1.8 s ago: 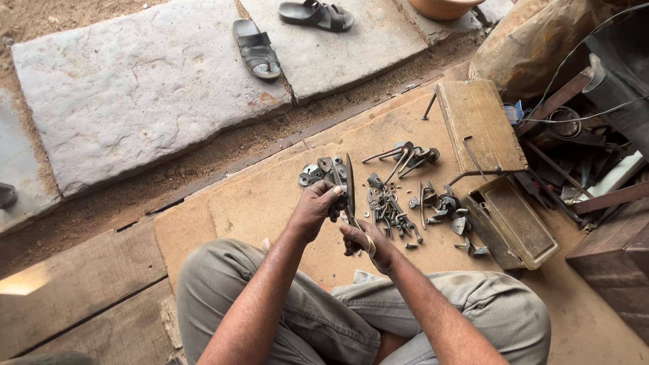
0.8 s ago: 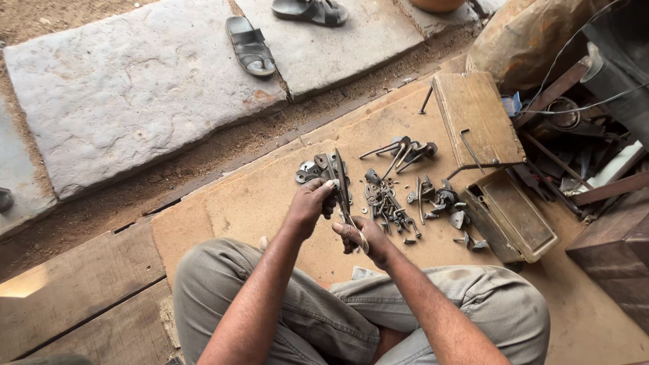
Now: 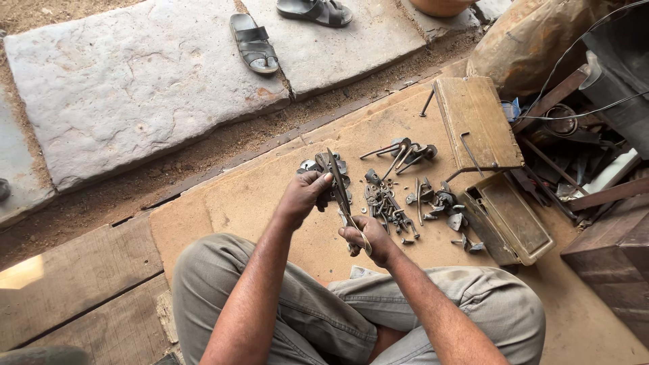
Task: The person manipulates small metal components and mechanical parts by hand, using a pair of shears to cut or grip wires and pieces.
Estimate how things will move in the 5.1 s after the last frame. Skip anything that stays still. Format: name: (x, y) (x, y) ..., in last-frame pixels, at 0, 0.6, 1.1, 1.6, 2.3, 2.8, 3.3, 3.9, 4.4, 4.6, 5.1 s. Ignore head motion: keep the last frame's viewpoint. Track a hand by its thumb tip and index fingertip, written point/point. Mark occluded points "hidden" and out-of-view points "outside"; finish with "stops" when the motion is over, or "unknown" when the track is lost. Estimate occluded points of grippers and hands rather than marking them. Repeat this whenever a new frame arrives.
left hand: (330, 175)/(332, 187) (337, 182)/(339, 192) (328, 178)/(327, 191) (335, 178)/(338, 190) (333, 182)/(333, 193) (334, 178)/(335, 189) (334, 185)/(333, 194) (332, 179)/(332, 189) (339, 190)/(337, 184) (342, 198)/(335, 198) (337, 194)/(334, 184)

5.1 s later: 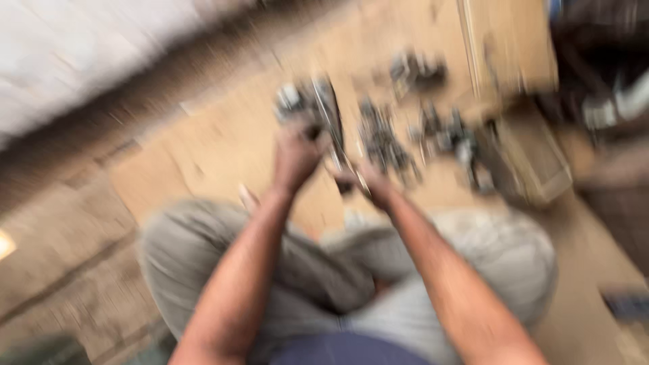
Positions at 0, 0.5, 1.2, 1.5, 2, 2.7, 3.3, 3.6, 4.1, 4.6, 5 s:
metal shears with brass handles: (338, 145) (344, 147) (349, 149) (340, 141) (345, 158) stops
left hand: (332, 136)/(328, 125) (335, 140)/(330, 132) (343, 141)/(334, 134) (336, 132)/(330, 123) (336, 148)/(334, 141) (333, 140)/(332, 130) (331, 137)/(330, 132) (336, 145)/(332, 141) (330, 138)/(329, 132) (330, 136)/(331, 130) (336, 146)/(330, 146)
right hand: (332, 168)/(338, 177) (335, 172)/(341, 184) (347, 164)/(351, 179) (336, 169)/(343, 175) (338, 185)/(343, 197) (337, 182)/(343, 190) (333, 183)/(339, 191) (338, 177)/(339, 187) (337, 186)/(342, 190) (332, 184)/(338, 192) (336, 177)/(338, 189)

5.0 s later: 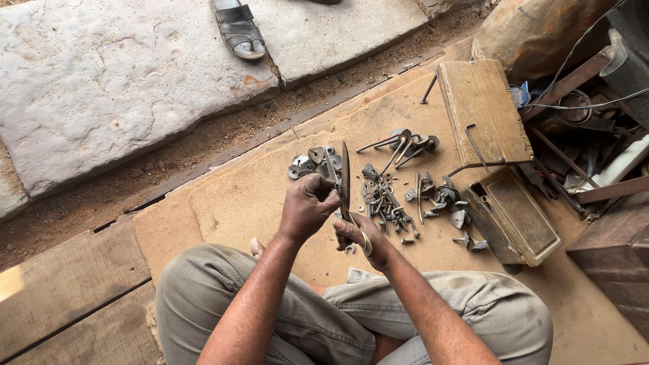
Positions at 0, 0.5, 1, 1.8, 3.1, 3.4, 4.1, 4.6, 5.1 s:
metal shears with brass handles: (345, 200) (341, 200) (343, 198) (343, 196) (341, 202) (336, 199) (439, 175) (478, 181) (520, 176)
left hand: (337, 192)/(331, 192) (330, 188)/(331, 182) (334, 186)/(332, 181) (336, 190)/(334, 183) (332, 190)/(329, 186) (326, 187)/(327, 183) (349, 207)/(340, 207) (403, 217)/(390, 210) (456, 218)/(448, 210)
right hand: (337, 221)/(339, 232) (337, 228)/(344, 234) (333, 226)/(340, 231) (338, 223)/(346, 231) (339, 225)/(341, 230) (335, 228)/(341, 236) (423, 200)/(440, 213) (462, 210)/(481, 220) (495, 203)/(520, 215)

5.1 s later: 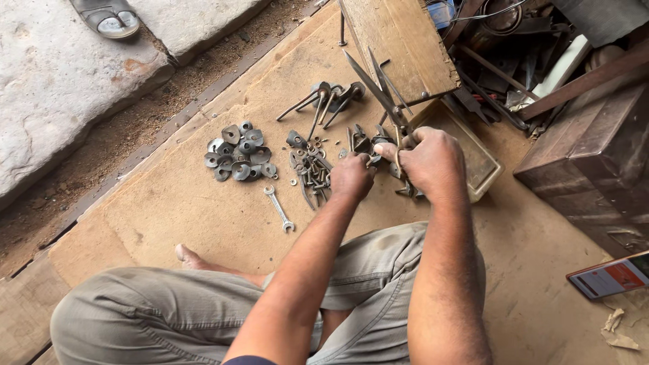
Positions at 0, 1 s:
metal shears with brass handles: (396, 117) (331, 180)
left hand: (374, 170)/(367, 163) (219, 169)/(222, 163)
right hand: (375, 152)/(406, 159) (347, 207)/(361, 199)

